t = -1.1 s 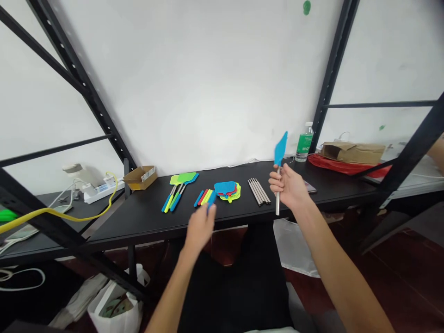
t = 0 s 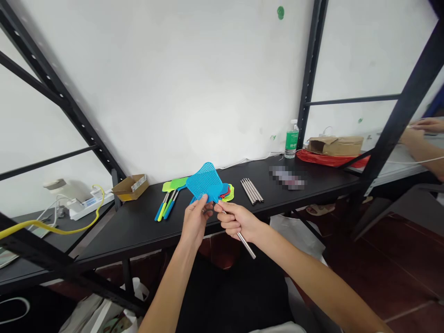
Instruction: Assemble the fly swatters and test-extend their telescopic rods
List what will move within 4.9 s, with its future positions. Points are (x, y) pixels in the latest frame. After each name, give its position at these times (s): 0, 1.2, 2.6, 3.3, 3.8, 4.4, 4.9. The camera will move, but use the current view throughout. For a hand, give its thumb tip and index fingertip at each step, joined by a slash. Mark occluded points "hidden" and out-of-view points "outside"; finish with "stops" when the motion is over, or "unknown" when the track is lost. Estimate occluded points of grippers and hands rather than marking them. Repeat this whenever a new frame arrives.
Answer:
blue swatter head: (205, 182) (218, 189) (218, 187) (218, 187) (218, 187) (218, 187) hidden
metal telescopic rod: (237, 232) (263, 188) hidden hidden (257, 190) stops
blue swatter head: (187, 183) (187, 183) (222, 155) (261, 163) (264, 156) (199, 191) (216, 173)
blue handle grip: (169, 210) (169, 210) (197, 201) (236, 228) (179, 205) (183, 207) (183, 207)
metal telescopic rod: (175, 196) (175, 196) (208, 181) (249, 198) (264, 196) (242, 237) (247, 213)
left hand: (209, 196)/(212, 204) (216, 193)/(210, 200) (195, 211)/(195, 216) (236, 221)/(235, 243) (181, 206)/(179, 202) (215, 207)/(223, 214) (232, 185)/(230, 189)
right hand: (218, 202)/(222, 211) (254, 182)/(252, 175) (233, 185)/(229, 184) (252, 168)/(247, 183) (260, 172)/(257, 175) (218, 207)/(224, 215) (228, 191)/(233, 201)

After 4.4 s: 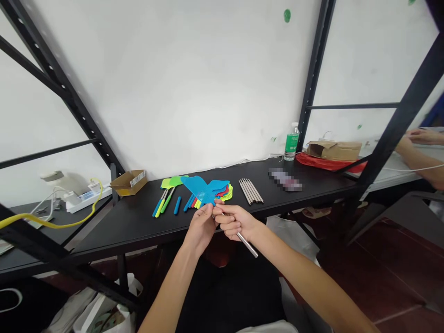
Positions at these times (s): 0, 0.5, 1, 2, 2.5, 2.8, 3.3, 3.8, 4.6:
blue swatter head: (198, 188) (216, 171) (220, 175) (220, 185) stops
metal telescopic rod: (239, 235) (245, 212) (271, 192) (257, 188) stops
green swatter head: (177, 180) (177, 180) (177, 180) (177, 180) (192, 154) (271, 166) (262, 163) (278, 152) (225, 166)
green handle grip: (165, 205) (165, 205) (165, 205) (168, 202) (184, 189) (240, 198) (249, 212) (219, 207) (186, 203)
metal telescopic rod: (171, 192) (171, 192) (171, 192) (171, 192) (187, 175) (252, 186) (255, 192) (265, 190) (249, 213)
left hand: (213, 205)/(221, 212) (231, 183)/(228, 188) (218, 180)/(216, 187) (174, 203)/(164, 206) (186, 194)/(181, 197) (236, 205)/(236, 202) (254, 216)/(253, 223) unknown
right hand: (216, 205)/(222, 213) (226, 190)/(231, 199) (258, 174)/(257, 172) (251, 180)/(252, 173) (259, 177)/(257, 172) (252, 172)/(251, 177) (254, 168)/(252, 182) (266, 165)/(265, 171) (234, 185)/(236, 192)

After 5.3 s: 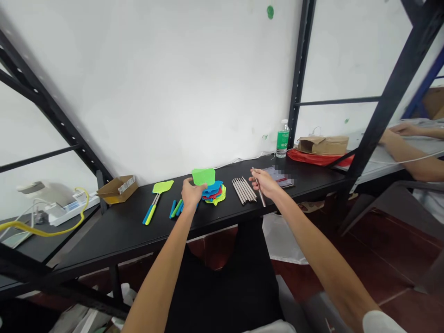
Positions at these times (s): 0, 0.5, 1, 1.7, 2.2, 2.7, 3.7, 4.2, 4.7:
yellow swatter head: (163, 187) (163, 187) (163, 187) (243, 149) (270, 159) (264, 148) (228, 161) (186, 164) (209, 184)
yellow handle grip: (151, 215) (151, 215) (174, 205) (210, 192) (247, 208) (169, 206) (168, 209) stops
metal telescopic rod: (157, 199) (157, 199) (157, 199) (224, 173) (255, 187) (267, 188) (250, 203) (241, 213) (258, 187)
left hand: (205, 183)/(195, 178) (180, 194)/(177, 191) (160, 210)/(149, 212) (214, 192)/(213, 188) (254, 210)/(251, 220) (176, 209)/(178, 210) (201, 193)/(199, 188) (203, 174)/(205, 176) (210, 189)/(206, 201)
right hand: (249, 174)/(249, 173) (247, 180)/(247, 173) (253, 182)/(250, 178) (235, 174)/(232, 177) (255, 163)/(253, 176) (266, 160)/(263, 165) (236, 179)/(237, 185) (225, 189)/(227, 197) (249, 178)/(246, 170)

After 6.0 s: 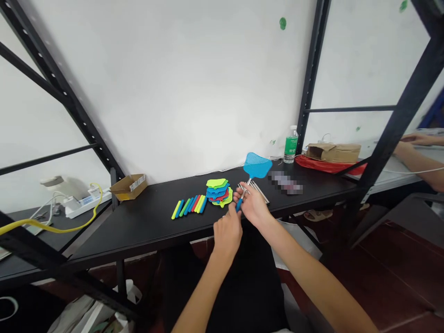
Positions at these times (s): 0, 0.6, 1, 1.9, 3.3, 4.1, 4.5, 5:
blue swatter head: (257, 166) (289, 153) (258, 159) (212, 169) (223, 188) stops
blue handle grip: (238, 207) (209, 209) (191, 209) (160, 210) hidden hidden hidden hidden
metal telescopic rod: (246, 189) (274, 189) (265, 198) (259, 200) (265, 192) hidden hidden hidden
smartphone: (286, 183) (286, 183) (286, 183) (286, 183) (281, 180) (281, 174) stops
left hand: (239, 213)/(236, 209) (211, 213)/(213, 219) (177, 207)/(176, 204) (216, 178)/(219, 185) (201, 207)/(196, 198) (202, 207)/(200, 196) (199, 205)/(195, 196) (203, 205)/(200, 195)
right hand: (243, 183)/(244, 186) (280, 164)/(275, 172) (260, 176)/(258, 179) (247, 182)/(248, 186) (284, 187)/(297, 172) (254, 188)/(259, 181) (244, 193)/(249, 186) (236, 197)/(239, 185)

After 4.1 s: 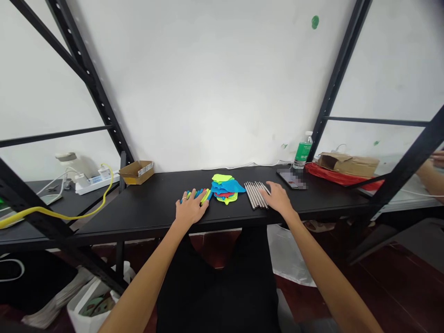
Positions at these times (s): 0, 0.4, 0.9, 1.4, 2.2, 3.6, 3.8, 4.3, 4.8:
blue handle grip: hidden hidden hidden hidden (178, 199) (176, 196) (179, 203) (204, 208) (206, 207)
metal telescopic rod: hidden hidden hidden hidden (266, 190) (273, 182) (267, 184) (241, 193) (239, 194)
left hand: (207, 201)/(206, 190) (204, 199)/(200, 190) (208, 200)/(206, 189) (208, 198)/(207, 190) (180, 196)/(176, 195) (168, 204)/(172, 200) (180, 205)/(184, 201) (198, 210)/(202, 206) (199, 209)/(203, 208)
right hand: (261, 189)/(267, 183) (250, 193)/(256, 187) (242, 196)/(246, 184) (245, 194)/(245, 189) (266, 193)/(266, 194) (271, 183)/(267, 183) (268, 182)/(259, 183) (243, 189)/(241, 192) (241, 190)/(239, 193)

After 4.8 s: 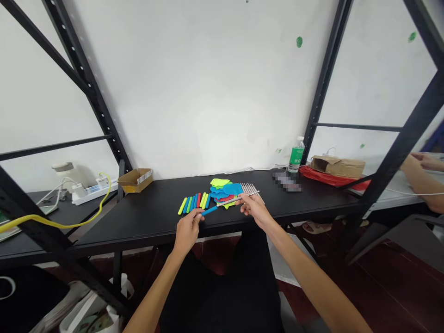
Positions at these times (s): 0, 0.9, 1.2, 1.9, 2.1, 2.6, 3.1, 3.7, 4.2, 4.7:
blue swatter head: (232, 190) (232, 190) (232, 190) (232, 190) (232, 190) (230, 190) (230, 190) (236, 176) (278, 184) (264, 187)
blue handle grip: (207, 212) (211, 215) (210, 214) (210, 215) (209, 215) (200, 218) (199, 217) (198, 218) (197, 216) (196, 209)
metal telescopic rod: (239, 198) (233, 204) (233, 203) (231, 204) (231, 203) (220, 205) (219, 203) (217, 202) (215, 196) (216, 196)
right hand: (240, 194)/(239, 197) (232, 201)/(228, 205) (232, 201)/(229, 202) (235, 200)/(235, 202) (233, 202)/(233, 205) (236, 199)/(233, 186) (239, 199)/(232, 185) (245, 174)/(243, 173) (280, 184)/(282, 184) (269, 181)/(269, 185)

